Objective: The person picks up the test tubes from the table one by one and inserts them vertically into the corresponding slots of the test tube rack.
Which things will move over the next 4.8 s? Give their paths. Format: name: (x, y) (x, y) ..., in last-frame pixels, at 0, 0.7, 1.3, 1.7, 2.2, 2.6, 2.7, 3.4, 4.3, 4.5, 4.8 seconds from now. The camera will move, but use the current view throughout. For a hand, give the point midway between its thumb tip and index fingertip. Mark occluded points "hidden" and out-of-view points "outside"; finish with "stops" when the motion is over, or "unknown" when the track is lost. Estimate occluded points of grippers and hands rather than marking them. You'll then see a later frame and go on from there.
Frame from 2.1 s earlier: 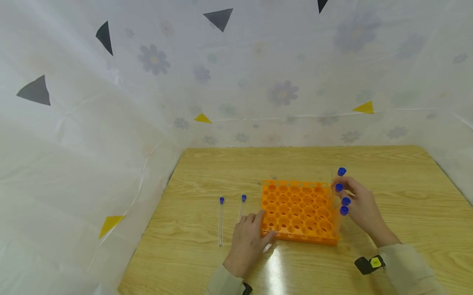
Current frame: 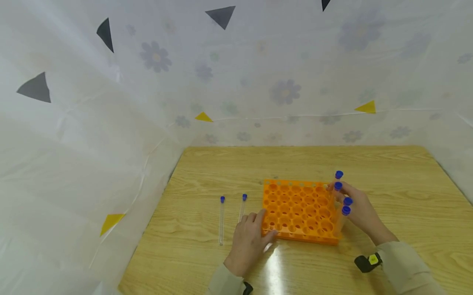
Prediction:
left hand: (274, 221) (274, 221) (274, 221) (274, 221) (274, 221) (274, 221) (274, 221) (269, 217) (245, 214) stops
right hand: (334, 190) (346, 196) (340, 227) (332, 233) (331, 222) (333, 225) stops

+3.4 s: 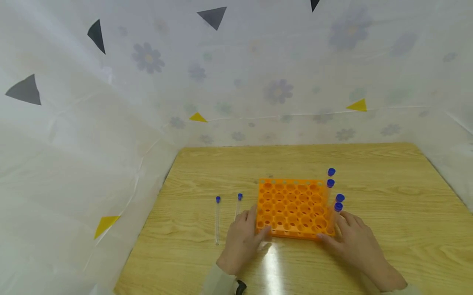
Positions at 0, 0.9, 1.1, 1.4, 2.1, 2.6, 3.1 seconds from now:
clear test tube with blue cap: (238, 209) (238, 209) (238, 210) (239, 210) (243, 202) (250, 193) hidden
left hand: (264, 216) (241, 213) (239, 214) (238, 216) (244, 210) (251, 202) unknown

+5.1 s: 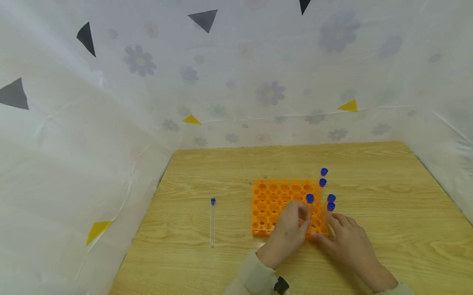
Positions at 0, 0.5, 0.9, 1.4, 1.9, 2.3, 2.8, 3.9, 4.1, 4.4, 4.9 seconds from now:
clear test tube with blue cap: (212, 222) (212, 222) (212, 222) (212, 222) (212, 222) (212, 222) (212, 222) (214, 219) (217, 217) (222, 214) (233, 205)
left hand: (312, 217) (312, 219) (312, 222) (311, 221) (283, 211) (248, 208) (219, 212) (219, 226) (222, 226) (227, 223) (238, 213)

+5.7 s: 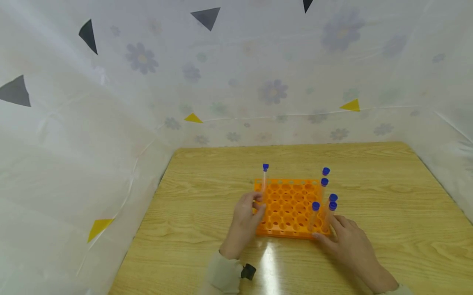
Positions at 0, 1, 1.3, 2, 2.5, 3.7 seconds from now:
clear test tube with blue cap: (264, 186) (302, 187) (306, 187) (309, 195) (310, 199) hidden
left hand: (267, 201) (303, 200) (308, 199) (312, 198) (314, 202) unknown

